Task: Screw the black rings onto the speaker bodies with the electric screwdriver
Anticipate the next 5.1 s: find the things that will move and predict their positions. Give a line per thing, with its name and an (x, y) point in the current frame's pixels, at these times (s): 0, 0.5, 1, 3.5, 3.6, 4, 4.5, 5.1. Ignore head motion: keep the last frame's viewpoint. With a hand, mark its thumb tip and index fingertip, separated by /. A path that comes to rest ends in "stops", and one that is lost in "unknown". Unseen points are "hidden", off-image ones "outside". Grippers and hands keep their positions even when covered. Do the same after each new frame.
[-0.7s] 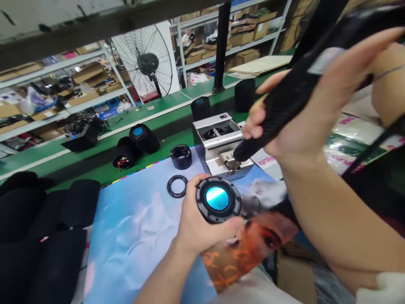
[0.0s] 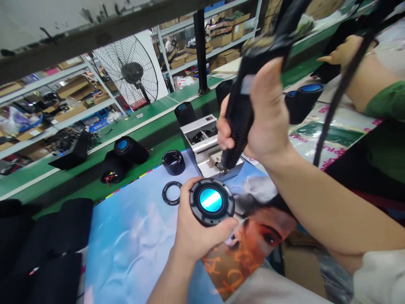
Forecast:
black corded electric screwdriver: (244, 106) (232, 123) (235, 117) hidden hidden (232, 115) (241, 113) hidden
left hand: (238, 216)/(204, 181) (234, 215)/(203, 181) (236, 215)/(202, 180) (239, 213)/(204, 179) (239, 213)/(203, 179) (239, 216)/(202, 179) (239, 216)/(201, 179) (249, 234)/(200, 181)
right hand: (248, 60)/(225, 120) (241, 77)/(223, 127) (235, 82)/(225, 130) unknown

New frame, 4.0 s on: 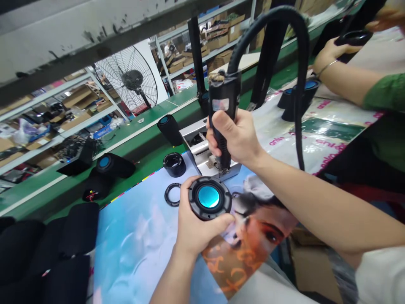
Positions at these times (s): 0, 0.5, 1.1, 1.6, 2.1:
black corded electric screwdriver: (223, 118) (230, 116) (235, 80) hidden (198, 84)
left hand: (236, 214)/(200, 180) (236, 213)/(200, 179) (246, 230)/(199, 182) (245, 227)/(200, 180) (249, 232)/(190, 177)

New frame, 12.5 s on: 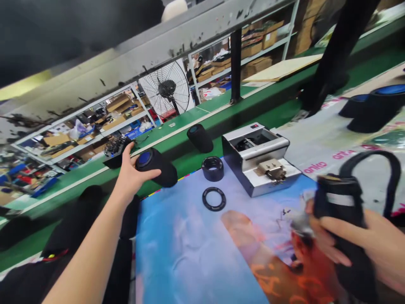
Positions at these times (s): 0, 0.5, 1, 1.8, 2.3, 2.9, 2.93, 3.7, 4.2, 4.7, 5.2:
black corded electric screwdriver: (345, 236) (212, 196) (229, 208) (249, 236) (256, 243) (284, 221) (286, 221) (221, 206) (230, 211) (231, 212) (237, 215)
black cylindrical speaker with blue center: (156, 167) (185, 220) (198, 236) (220, 250) (223, 261) (207, 263) (204, 259) (213, 253) (191, 247) (212, 238) (215, 242)
left hand: (162, 169)/(135, 142) (202, 236)/(160, 203) (215, 257)/(178, 215) (240, 297)/(194, 219) outside/(204, 230) (235, 292)/(190, 224) (234, 290)/(188, 221) (234, 281)/(198, 223) (210, 270)/(174, 221) (235, 272)/(195, 218) (239, 276)/(199, 218)
right hand: (302, 210)/(306, 219) (214, 208)/(212, 195) (236, 224)/(224, 208) (223, 233)/(223, 219) (231, 244)/(224, 224) (247, 219)/(251, 207) (247, 219)/(250, 205) (224, 219)/(222, 204) (227, 226)/(229, 209) (232, 224)/(226, 211) (207, 208)/(216, 196)

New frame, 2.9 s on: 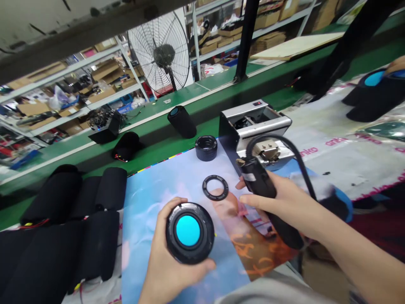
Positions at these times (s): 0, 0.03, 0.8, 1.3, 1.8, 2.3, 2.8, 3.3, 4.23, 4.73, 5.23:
black corded electric screwdriver: (269, 198) (271, 199) (209, 184) (218, 188) (218, 190) (225, 190) (216, 191) (227, 190) (250, 191) (240, 185) (215, 200)
black cylindrical speaker with blue center: (190, 232) (187, 229) (196, 224) (176, 219) (197, 211) (200, 215) (200, 215) (198, 214) (195, 215) (200, 212) (201, 210)
black plastic ring: (215, 187) (215, 187) (215, 187) (215, 187) (215, 187) (215, 187) (215, 187) (215, 187) (215, 187) (218, 179) (194, 213)
left hand: (213, 257)/(177, 198) (212, 255)/(174, 195) (214, 248)/(184, 197) (192, 239)/(160, 195) (216, 240)/(183, 193) (219, 244)/(186, 192) (218, 244)/(186, 192) (218, 241)/(189, 186) (216, 235)/(182, 184) (220, 242)/(185, 193) (226, 251)/(189, 185)
right hand: (234, 195)/(239, 186) (234, 195)/(238, 184) (211, 196)/(210, 183) (213, 202)/(217, 187) (218, 200)/(214, 188) (195, 183)/(207, 173) (186, 190)/(195, 179) (196, 189)/(200, 179) (218, 186)/(224, 177) (220, 194)/(217, 172) (214, 232)/(186, 199)

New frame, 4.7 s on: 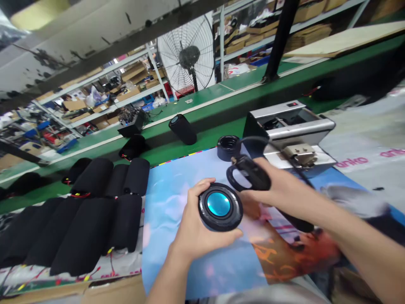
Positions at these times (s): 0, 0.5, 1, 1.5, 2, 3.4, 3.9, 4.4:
black corded electric screwdriver: (266, 186) (242, 194) (243, 185) (243, 200) (330, 185) outside hidden hidden
black cylindrical speaker with blue center: (220, 207) (219, 206) (218, 204) (216, 207) (218, 205) (275, 185) stops
black plastic ring: (241, 177) (220, 202) (221, 200) (219, 202) (218, 202) (268, 186) stops
left hand: (242, 235)/(209, 185) (250, 242)/(213, 178) (250, 238)/(210, 180) (249, 242)/(211, 184) (250, 233)/(210, 180) (310, 205)/(266, 163) (321, 208)/(266, 163) (319, 208)/(266, 163)
right hand: (242, 192)/(239, 171) (239, 223)/(210, 190) (233, 214)/(227, 192) (232, 211)/(224, 185) (274, 170)/(283, 153) outside/(350, 84) unknown

